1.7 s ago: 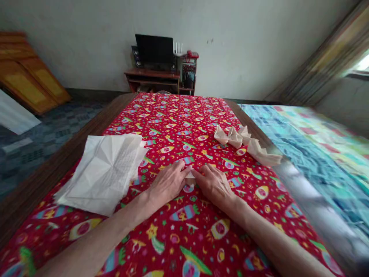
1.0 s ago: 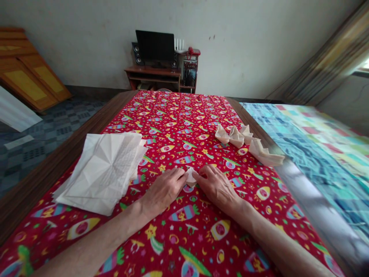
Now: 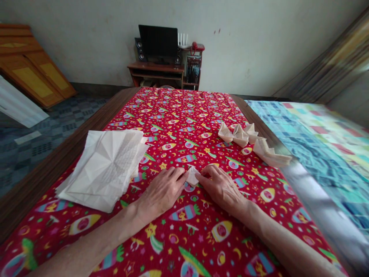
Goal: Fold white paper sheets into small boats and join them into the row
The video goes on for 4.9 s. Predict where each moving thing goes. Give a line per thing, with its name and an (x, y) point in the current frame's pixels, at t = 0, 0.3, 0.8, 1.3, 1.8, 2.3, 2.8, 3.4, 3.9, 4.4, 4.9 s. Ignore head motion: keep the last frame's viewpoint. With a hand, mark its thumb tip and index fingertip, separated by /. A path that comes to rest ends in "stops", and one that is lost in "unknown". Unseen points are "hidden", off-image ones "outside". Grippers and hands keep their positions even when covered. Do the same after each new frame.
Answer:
left hand: (185, 184)/(190, 175) (188, 184)/(191, 176) (187, 177)/(187, 180) (189, 177)/(184, 176) (189, 173)/(183, 177) (187, 174)/(182, 176) (189, 174)/(183, 173) (186, 168)/(185, 170) (185, 176)/(185, 179) (183, 176)/(183, 178) (182, 173)/(180, 178)
right hand: (202, 181)/(196, 178) (201, 181)/(196, 178) (201, 179)/(198, 178) (199, 175)/(202, 179) (196, 174)/(201, 178) (199, 175)/(204, 178) (199, 175)/(203, 178) (192, 177)/(198, 185) (196, 178)/(194, 179) (195, 176)/(195, 178) (193, 172)/(196, 176)

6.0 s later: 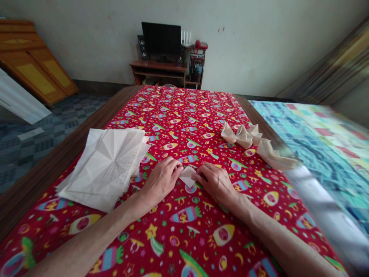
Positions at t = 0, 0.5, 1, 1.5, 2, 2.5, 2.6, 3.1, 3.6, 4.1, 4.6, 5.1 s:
small folded paper boat: (188, 175) (188, 180) (190, 181) (192, 176) (193, 162) (190, 169) (190, 170) (195, 170) (191, 168) (192, 171) (188, 169) (191, 162)
left hand: (182, 168)/(182, 170) (187, 172)/(182, 174) (193, 175)/(194, 174) (191, 172)/(192, 171) (177, 157)/(176, 160) (174, 164)/(174, 167) (174, 165)/(175, 166) (176, 182)/(196, 172) (174, 184)/(192, 172) (167, 184)/(185, 174) (167, 174)/(181, 169) (177, 168)/(174, 149)
right hand: (195, 175)/(199, 177) (193, 183)/(198, 184) (194, 177)/(195, 180) (201, 171)/(200, 175) (210, 161)/(209, 164) (206, 165)/(207, 170) (206, 166)/(206, 170) (207, 167)/(207, 169) (193, 192)/(186, 175) (204, 188)/(198, 178) (203, 176)/(199, 166) (201, 175)/(204, 178)

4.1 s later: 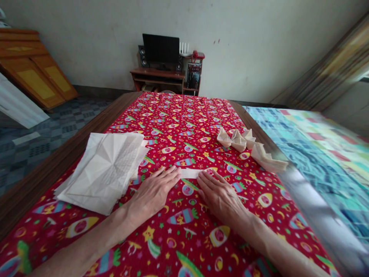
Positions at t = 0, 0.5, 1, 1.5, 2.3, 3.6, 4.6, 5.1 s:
small folded paper boat: (189, 173) (186, 172) (188, 165) (182, 177) (189, 186) (186, 178) (234, 128) (227, 133)
left hand: (165, 186)/(183, 176) (165, 177)/(178, 172) (175, 171)/(172, 152) (182, 173)/(183, 175) (183, 178)/(190, 168) (185, 176)/(189, 173) (183, 176)/(190, 173) (182, 176)/(190, 176)
right hand: (201, 190)/(195, 180) (200, 178)/(196, 169) (198, 177)/(201, 181) (189, 185)/(192, 188) (195, 179)/(201, 190) (194, 187)/(191, 184) (239, 128)/(238, 130) (234, 131)/(233, 134)

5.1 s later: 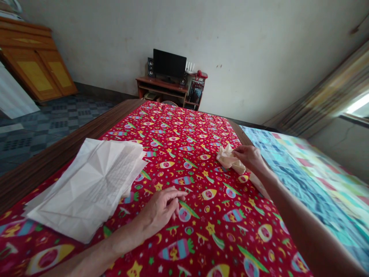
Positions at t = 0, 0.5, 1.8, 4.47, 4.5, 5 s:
creased white paper sheet: (88, 182) (88, 182) (88, 182) (95, 174) (95, 174) (99, 172)
left hand: (180, 199)/(188, 197) (180, 200)/(189, 198) (180, 202)/(189, 202) (96, 210)/(109, 193) (96, 210)/(109, 192) (89, 197)/(106, 187)
right hand: (234, 152)/(233, 154) (229, 154)/(227, 156) (226, 152)/(227, 157) (197, 204)/(201, 211) stops

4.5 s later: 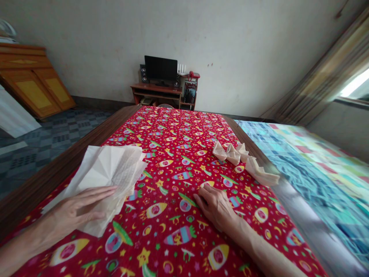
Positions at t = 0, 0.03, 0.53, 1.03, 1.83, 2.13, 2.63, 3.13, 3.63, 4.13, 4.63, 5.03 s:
creased white paper sheet: (101, 177) (101, 177) (104, 174) (113, 171) (178, 185) (180, 187) (185, 200) (183, 190) (183, 187) stops
left hand: (105, 209)/(115, 193) (105, 208)/(115, 192) (97, 197)/(112, 188) (100, 196)/(116, 181) (182, 206)/(186, 203) (163, 206)/(174, 193) (161, 211)/(173, 209) (164, 201)/(165, 207) (167, 193)/(163, 200) (168, 191)/(162, 201) (170, 188)/(172, 179) (188, 220)/(195, 200)
right hand: (196, 195)/(200, 202) (196, 195)/(200, 202) (196, 195)/(200, 201) (196, 195)/(200, 201) (197, 201)/(187, 195) (201, 199)/(190, 198) (209, 214)/(198, 209) (203, 198)/(207, 209) (199, 193)/(207, 202) (200, 190)/(205, 200) stops

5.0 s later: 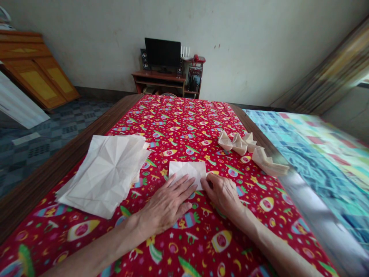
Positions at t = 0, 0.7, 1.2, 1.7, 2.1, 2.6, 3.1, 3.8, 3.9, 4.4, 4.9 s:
left hand: (192, 207)/(199, 189) (192, 204)/(200, 189) (181, 205)/(191, 191) (193, 194)/(199, 183) (194, 189)/(197, 171) (179, 182)/(182, 165) (173, 179)/(175, 165) (176, 191)/(181, 180) (176, 189)/(181, 185) (179, 191)/(187, 182) (174, 185)/(184, 183)
right hand: (205, 180)/(209, 188) (195, 201)/(189, 180) (198, 208)/(193, 183) (199, 208)/(196, 183) (198, 186)/(195, 173) (197, 188)/(196, 168) (189, 198)/(183, 186) (194, 195)/(186, 187) (192, 195)/(186, 188) (196, 194)/(188, 187) (206, 183)/(197, 178)

